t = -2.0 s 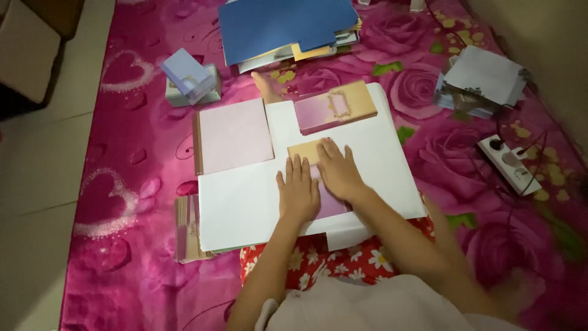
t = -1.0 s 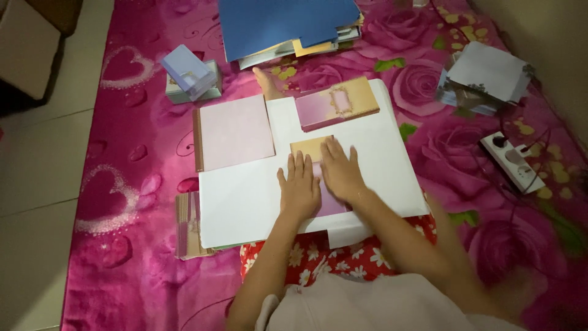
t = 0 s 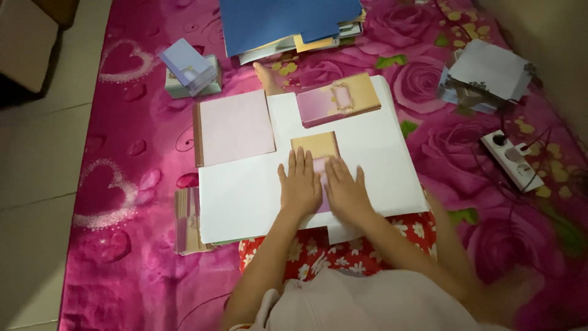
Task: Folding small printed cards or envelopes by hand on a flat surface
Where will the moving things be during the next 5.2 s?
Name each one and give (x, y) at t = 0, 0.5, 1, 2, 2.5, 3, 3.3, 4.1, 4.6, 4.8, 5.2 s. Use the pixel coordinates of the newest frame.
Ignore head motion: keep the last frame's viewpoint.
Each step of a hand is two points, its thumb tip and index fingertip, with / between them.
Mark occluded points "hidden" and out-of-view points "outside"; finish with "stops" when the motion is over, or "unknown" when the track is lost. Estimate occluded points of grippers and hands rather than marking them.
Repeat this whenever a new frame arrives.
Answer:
purple and gold printed card: (320, 171) (320, 171) (320, 171) (318, 167) (319, 159) stops
left hand: (317, 175)/(308, 154) (318, 174)/(309, 154) (317, 175)/(309, 156) (319, 170)/(305, 150) (327, 182)/(313, 161) (326, 182)/(312, 160) (318, 153)/(303, 132) (328, 182)/(317, 160) (322, 172)/(310, 151) (323, 169)/(310, 149) (328, 182)/(314, 161)
right hand: (326, 182)/(327, 164) (329, 192)/(329, 172) (329, 192)/(329, 173) (327, 171)/(326, 152) (327, 173)/(327, 147) (328, 175)/(326, 150) (328, 173)/(326, 148) (327, 168)/(325, 150) stops

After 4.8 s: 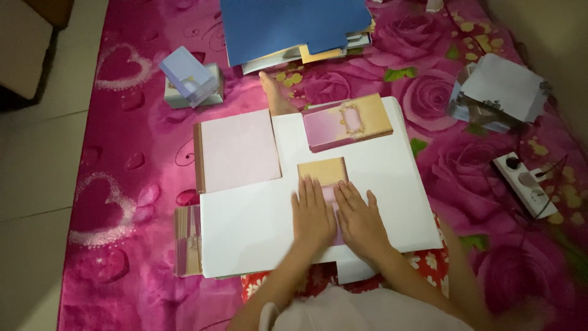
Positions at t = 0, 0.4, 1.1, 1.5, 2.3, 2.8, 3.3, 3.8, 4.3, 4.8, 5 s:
left hand: (331, 208)/(317, 184) (336, 223)/(322, 198) (329, 204)/(314, 180) (338, 228)/(323, 202) (328, 192)/(312, 168) (331, 202)/(316, 178) (335, 214)/(321, 188) (336, 218)/(322, 193) (337, 221)/(324, 195) (337, 227)/(323, 201) (326, 195)/(312, 173)

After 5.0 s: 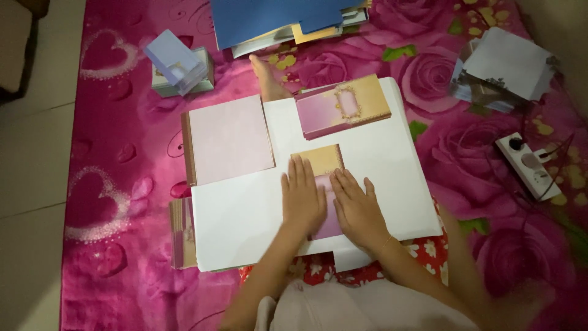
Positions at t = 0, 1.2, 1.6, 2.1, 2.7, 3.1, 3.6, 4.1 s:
purple and gold printed card: (322, 189) (323, 190) (325, 189) (325, 188) (330, 195) (329, 195) (335, 201) (330, 224)
left hand: (321, 183)/(306, 161) (323, 179)/(307, 156) (325, 188)/(309, 164) (331, 207)/(316, 179) (340, 236)/(312, 200) (321, 225)/(292, 208) (346, 276)/(332, 216) (316, 277)/(320, 260)
right hand: (336, 198)/(331, 177) (338, 196)/(332, 176) (338, 197)/(333, 176) (341, 195)/(333, 175) (325, 189)/(318, 153) (322, 187)/(333, 153) (359, 194)/(360, 177) (358, 268)/(343, 232)

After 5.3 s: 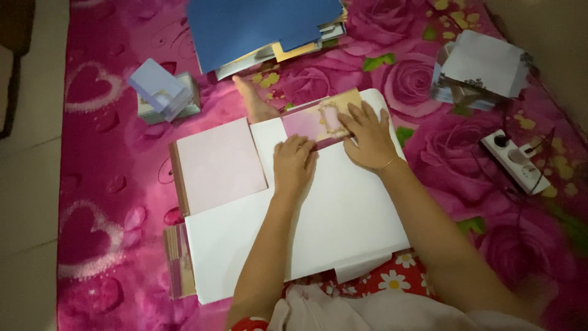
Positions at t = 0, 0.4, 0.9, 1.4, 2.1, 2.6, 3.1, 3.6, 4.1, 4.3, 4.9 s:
purple and gold printed card: (219, 165) (220, 164) (218, 174) (299, 207) (320, 233) stops
left hand: (318, 152)/(315, 142) (216, 188)/(173, 195) (223, 190)/(211, 181) (324, 236)/(298, 199) (315, 234)/(302, 207) (314, 235)/(300, 208) (313, 235)/(300, 209) (313, 236)/(299, 209) (314, 233)/(300, 207) stops
right hand: (348, 140)/(341, 117) (329, 146)/(319, 129) (278, 167)/(275, 157) (318, 215)/(322, 179) (322, 217)/(321, 192) (319, 212)/(320, 187) (313, 205)/(315, 180) (315, 209)/(316, 184) (318, 224)/(320, 196) (319, 216)/(320, 190) (319, 219)/(319, 192)

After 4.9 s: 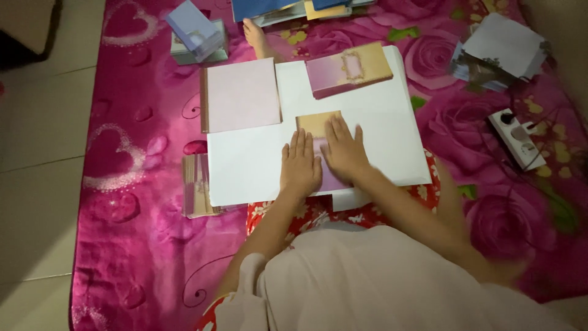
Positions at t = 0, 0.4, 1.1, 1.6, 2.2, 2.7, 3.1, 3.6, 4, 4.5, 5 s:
right hand: (323, 146)/(327, 125) (321, 138)/(323, 119) (324, 147)/(328, 128) (324, 140)/(327, 120) (326, 150)/(329, 130) (325, 143)/(327, 122) (326, 134)/(327, 114) (328, 139)/(328, 119) (331, 171)/(331, 150) (332, 170)/(333, 150) (328, 158)/(329, 136)

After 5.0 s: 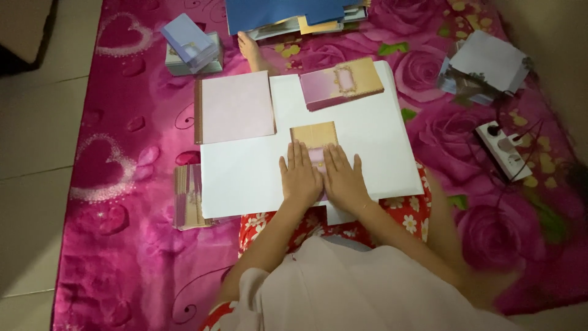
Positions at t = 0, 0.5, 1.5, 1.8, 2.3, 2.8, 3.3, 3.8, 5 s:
left hand: (315, 169)/(303, 146) (321, 185)/(308, 163) (322, 188)/(310, 164) (315, 152)/(302, 131) (317, 154)/(306, 132) (316, 161)/(303, 139) (320, 171)/(306, 148) (323, 181)/(309, 157) (320, 159)/(306, 136)

